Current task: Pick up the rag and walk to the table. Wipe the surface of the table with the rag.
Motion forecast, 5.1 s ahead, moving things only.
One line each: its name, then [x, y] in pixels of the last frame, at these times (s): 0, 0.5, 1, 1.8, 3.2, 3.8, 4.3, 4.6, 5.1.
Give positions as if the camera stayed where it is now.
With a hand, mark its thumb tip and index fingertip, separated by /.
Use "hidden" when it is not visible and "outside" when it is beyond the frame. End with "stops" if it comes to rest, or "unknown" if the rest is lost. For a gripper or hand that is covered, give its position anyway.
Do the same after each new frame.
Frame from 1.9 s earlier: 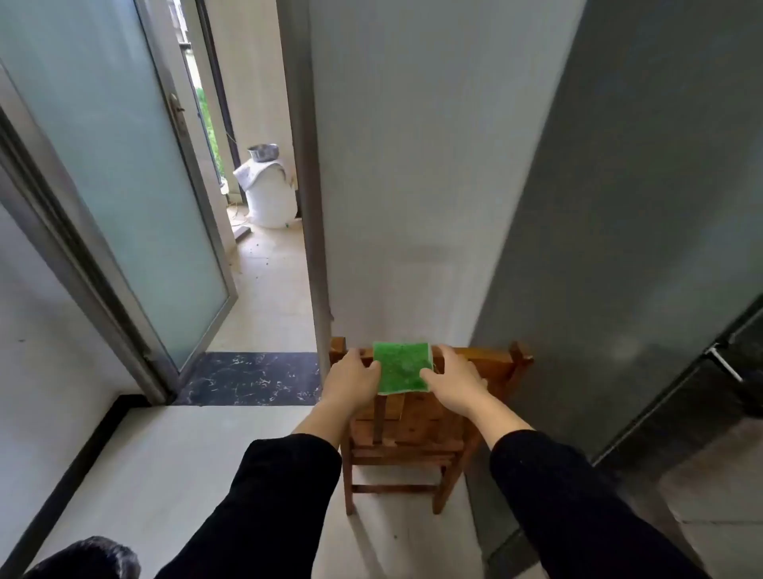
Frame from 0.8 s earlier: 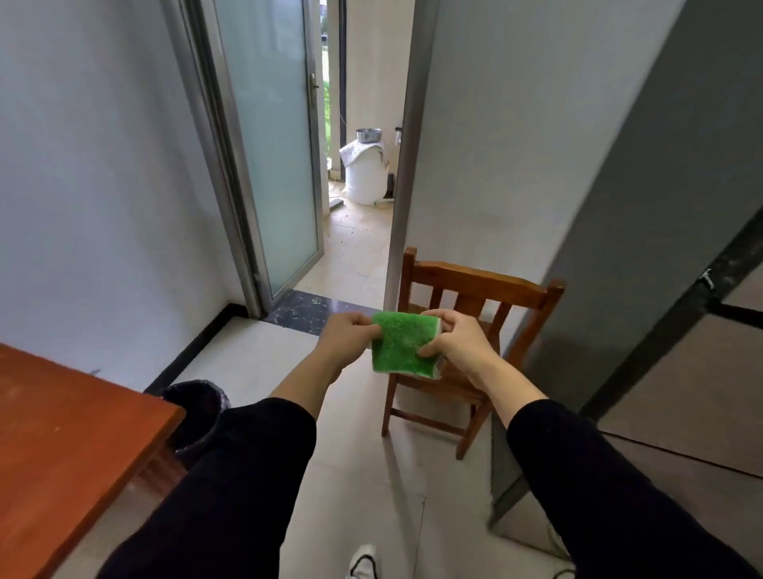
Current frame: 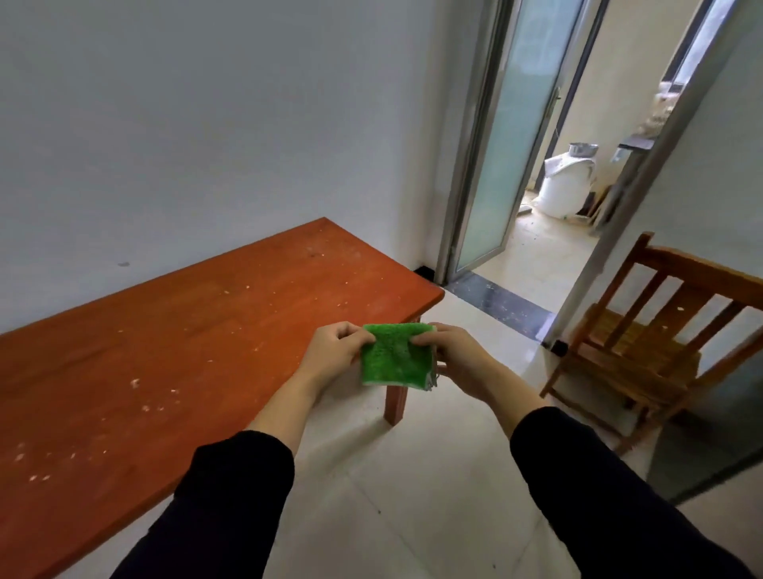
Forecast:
green rag: [397, 355] [128, 445] [13, 413] outside outside outside outside outside outside
left hand: [372, 336]/[372, 345] [101, 440]/[99, 423] outside outside outside outside outside outside outside
right hand: [413, 344]/[407, 340] [123, 460]/[139, 429] [74, 400]/[26, 403] outside outside outside outside outside outside

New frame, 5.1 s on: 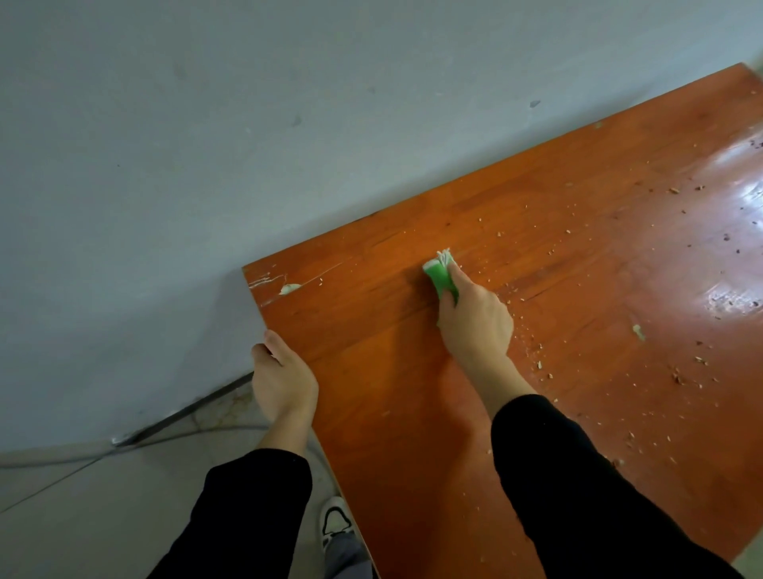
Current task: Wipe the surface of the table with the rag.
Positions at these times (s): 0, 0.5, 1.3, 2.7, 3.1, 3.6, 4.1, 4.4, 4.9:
green rag: [442, 276] [326, 273] [351, 230] [497, 306] [544, 331] [460, 462] [591, 434] outside [584, 521]
left hand: [260, 333]/[281, 344] [262, 332]/[283, 345] [270, 334]/[253, 322] [391, 378]/[355, 339] [408, 415]/[369, 375] [412, 466]/[374, 418] [403, 507]/[367, 450] [402, 512]/[366, 455] [399, 524]/[364, 464]
right hand: [445, 280]/[452, 256] [334, 275]/[333, 248] [362, 235]/[355, 204] [505, 302]/[514, 267] [553, 340]/[554, 303] [468, 461]/[469, 411] [607, 437]/[609, 393] outside/[467, 518] [596, 523]/[601, 471]

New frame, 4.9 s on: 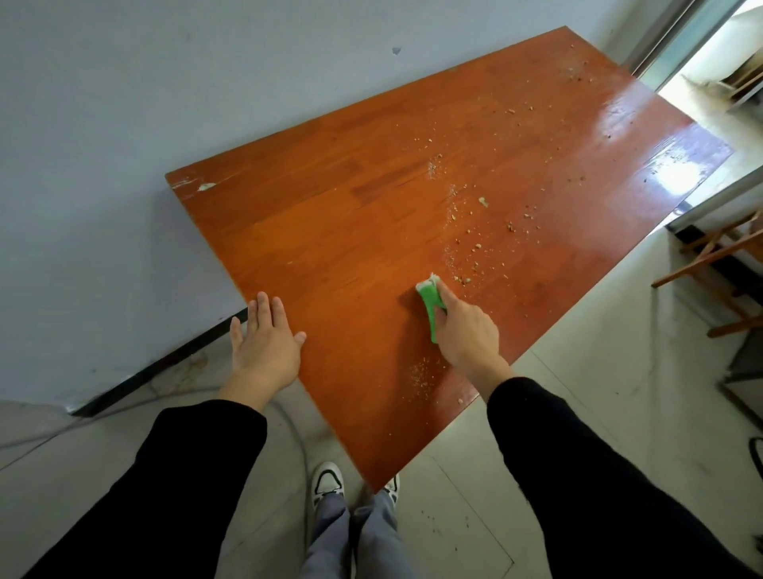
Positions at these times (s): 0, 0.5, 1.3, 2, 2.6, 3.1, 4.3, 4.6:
green rag: [432, 304] [375, 397] [415, 387] [532, 248] [456, 266] [480, 209] [458, 259] [532, 221]
left hand: [300, 328]/[271, 293] [329, 328]/[269, 297] [368, 320]/[325, 292] [388, 281]/[326, 295] [388, 280]/[327, 292] [395, 257]/[350, 243] [409, 238]/[370, 222] [471, 238]/[431, 222]
right hand: [436, 301]/[439, 270] [384, 402]/[370, 365] [428, 403]/[415, 368] [540, 259]/[536, 227] [463, 268]/[453, 240] [488, 206]/[483, 183] [470, 263]/[461, 234] [543, 221]/[537, 197]

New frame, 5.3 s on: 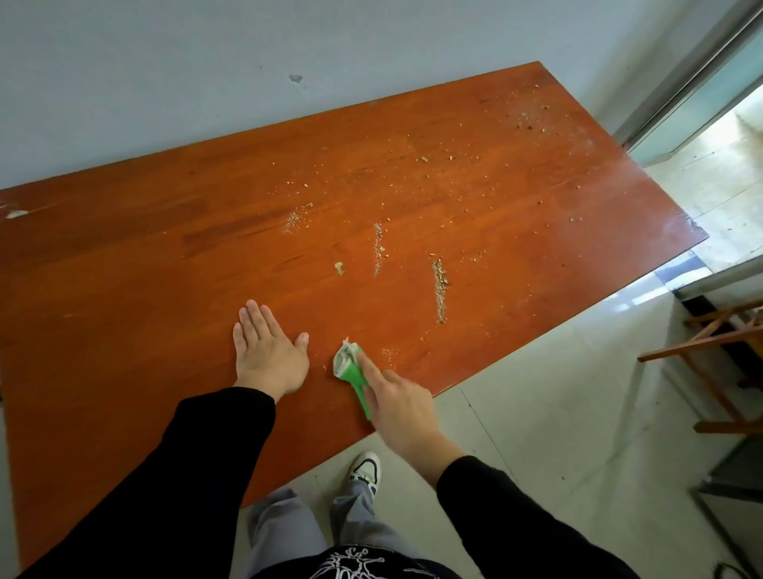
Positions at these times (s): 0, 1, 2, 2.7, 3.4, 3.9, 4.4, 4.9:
green rag: [353, 374] [330, 303] [219, 246] [288, 196] [347, 172] [212, 165] [330, 141] [226, 136]
left hand: [302, 329]/[258, 304] [304, 328]/[258, 302] [201, 252]/[171, 231] [204, 239]/[178, 221] [203, 239]/[180, 225] [208, 193]/[184, 179] stops
right hand: [362, 381]/[357, 346] [339, 307]/[332, 277] [229, 252]/[224, 224] [285, 188]/[298, 174] [351, 172]/[355, 154] [223, 167]/[215, 146] [330, 141]/[337, 121] [232, 131]/[230, 114]

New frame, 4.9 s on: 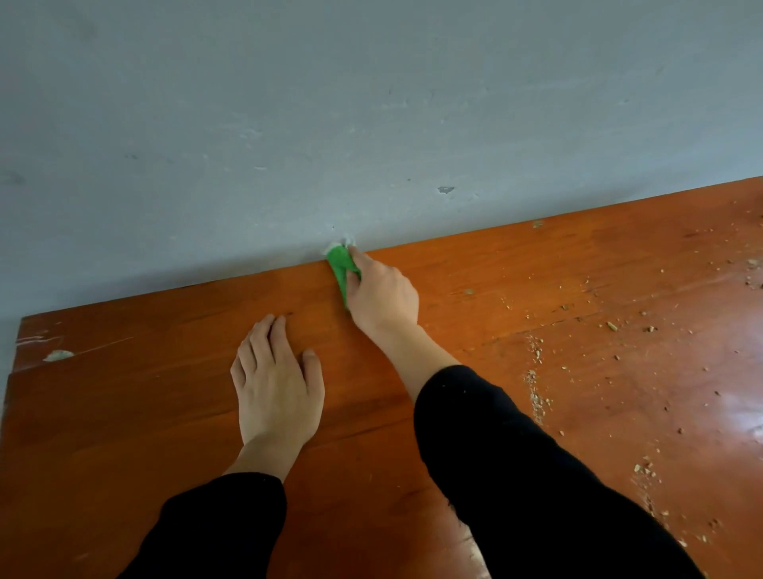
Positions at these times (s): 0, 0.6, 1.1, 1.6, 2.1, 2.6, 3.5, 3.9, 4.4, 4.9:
green rag: [343, 267] [551, 296] [499, 318] [554, 352] [591, 400] [490, 431] [527, 518] [693, 511] outside outside
left hand: [306, 351]/[277, 322] [307, 352]/[278, 325] [414, 394]/[385, 353] [417, 395]/[389, 352] [417, 395]/[389, 354] [436, 433]/[406, 382] [478, 490]/[438, 433] [478, 490]/[438, 436] [584, 577]/[547, 504] [589, 573]/[548, 505]
right hand: [354, 264]/[353, 236] [562, 296]/[570, 274] [505, 324]/[514, 293] [563, 354]/[587, 323] [595, 405]/[613, 373] [497, 442]/[508, 397] [536, 535]/[536, 480] [715, 528]/[711, 480] outside/[674, 568] outside

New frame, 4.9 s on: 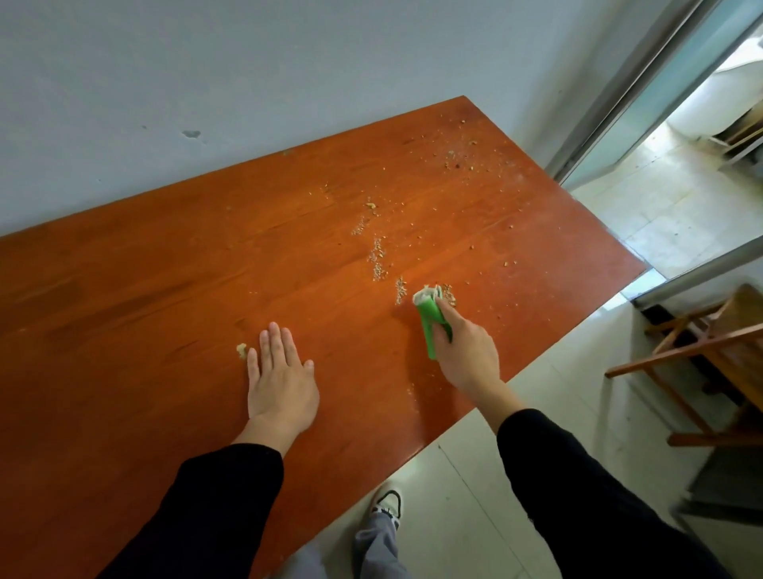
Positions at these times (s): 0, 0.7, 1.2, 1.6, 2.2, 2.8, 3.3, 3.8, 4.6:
green rag: [430, 315] [463, 335] [384, 345] [431, 289] [337, 285] [417, 222] [366, 234] [305, 234] [279, 190]
left hand: [307, 353]/[278, 322] [322, 351]/[280, 326] [326, 347]/[279, 326] [329, 335]/[280, 324] [308, 290]/[280, 271] [308, 287]/[280, 272] [306, 285]/[281, 276] [307, 287]/[280, 278] [282, 221]/[251, 205]
right hand: [434, 316]/[436, 290] [470, 339]/[464, 312] [395, 346]/[380, 320] [440, 290]/[432, 270] [346, 286]/[336, 266] [421, 225]/[420, 208] [374, 241]/[370, 223] [313, 236]/[306, 217] [287, 192]/[273, 170]

